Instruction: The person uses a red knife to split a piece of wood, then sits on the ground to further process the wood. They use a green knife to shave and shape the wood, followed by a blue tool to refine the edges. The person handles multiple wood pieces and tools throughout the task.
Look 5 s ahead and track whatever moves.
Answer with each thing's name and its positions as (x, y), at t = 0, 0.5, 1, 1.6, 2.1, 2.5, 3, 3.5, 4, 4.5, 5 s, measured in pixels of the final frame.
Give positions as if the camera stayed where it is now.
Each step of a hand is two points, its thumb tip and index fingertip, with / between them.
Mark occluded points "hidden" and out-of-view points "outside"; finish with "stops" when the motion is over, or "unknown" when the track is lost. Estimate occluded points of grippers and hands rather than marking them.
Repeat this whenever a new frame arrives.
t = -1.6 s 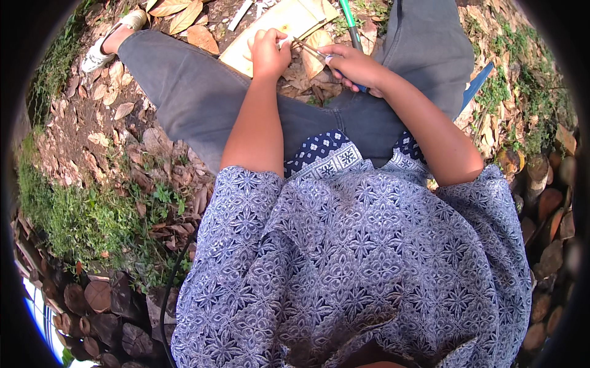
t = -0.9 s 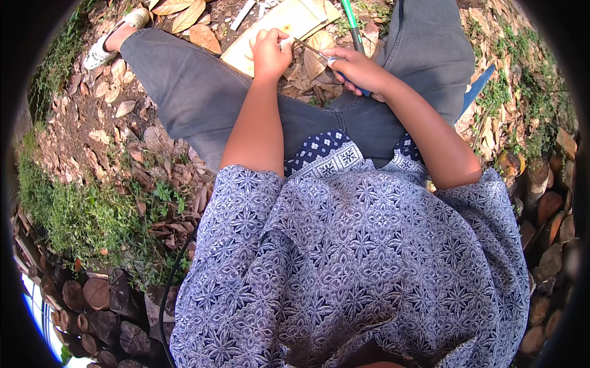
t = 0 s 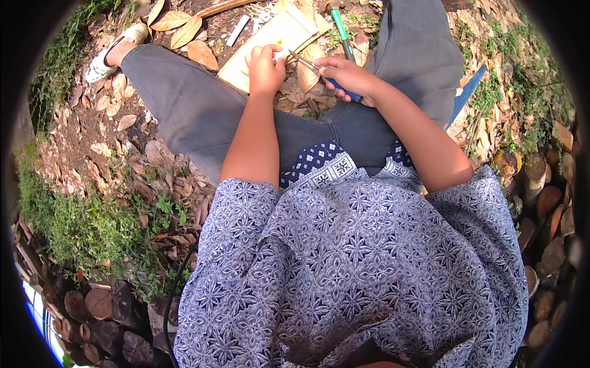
blue-handled metal file: (321, 72) (320, 75) (320, 66) (323, 62) (322, 67) (329, 66) (335, 69) (339, 65) (357, 66) (324, 52) (320, 44)
small pale wood strip: (280, 54) (272, 57) (272, 57) (276, 54) (273, 51) (273, 52) (268, 48) (272, 48) stops
left hand: (282, 59)/(278, 52) (276, 60)/(273, 53) (278, 58)/(272, 54) (277, 59)/(274, 53) (274, 56)/(269, 45) stops
right hand: (323, 72)/(316, 65) (323, 74)/(314, 67) (322, 64)/(314, 62) (324, 61)/(325, 67) (324, 71)/(317, 61) (329, 69)/(318, 62) (345, 69)/(324, 67) (347, 63)/(330, 67) (369, 65)/(338, 66) (325, 54)/(313, 49) (321, 44)/(308, 42)

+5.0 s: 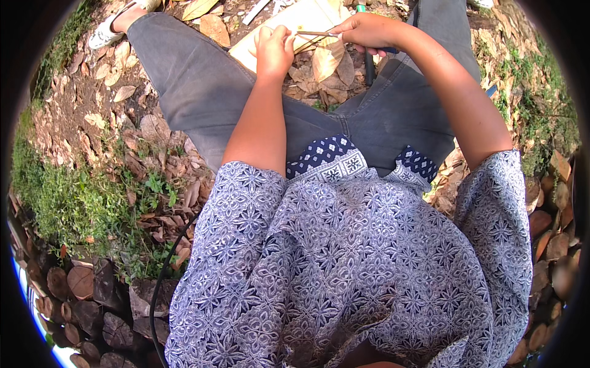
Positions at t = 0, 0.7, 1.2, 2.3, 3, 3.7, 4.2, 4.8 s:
blue-handled metal file: (342, 37) (338, 31) (334, 28) (331, 27) (336, 31) (394, 14) (458, 134) (439, 172)
small pale wood strip: (291, 34) (292, 32) (291, 32) (293, 32) (293, 32) (291, 24) (285, 24) (303, 6)
left hand: (292, 38)/(288, 34) (293, 38)/(289, 34) (290, 38)/(287, 35) (293, 39)/(288, 36) (294, 41)/(290, 36) (290, 27)/(291, 22) (283, 32)/(278, 24) (298, 15)/(294, 9)
right hand: (344, 37)/(330, 32) (344, 31)/(333, 28) (344, 32)/(344, 36) (333, 29)/(333, 30) (345, 32)/(336, 28) (395, 11)/(384, 12) (463, 125)/(465, 122) (431, 167)/(436, 168)

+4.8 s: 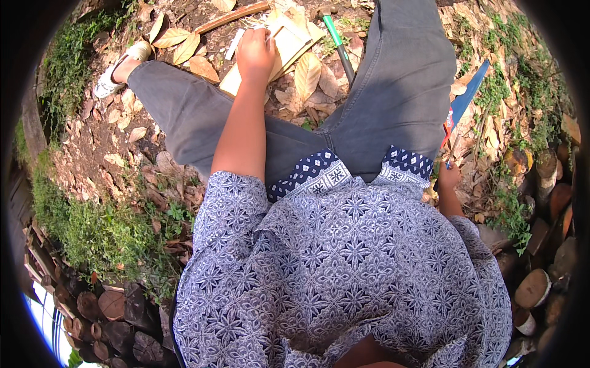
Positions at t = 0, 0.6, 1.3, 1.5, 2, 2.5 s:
small pale wood strip: (275, 31) (263, 41) (262, 41) (274, 44) (272, 29) (270, 31)
left hand: (272, 41)/(266, 36) (260, 62)/(243, 51) (256, 50)/(265, 39) (259, 47)/(259, 40) (269, 41)/(262, 35) (267, 42)/(256, 28)
right hand: (440, 159)/(446, 160) (430, 158)/(432, 160) (422, 56)/(426, 51) stops

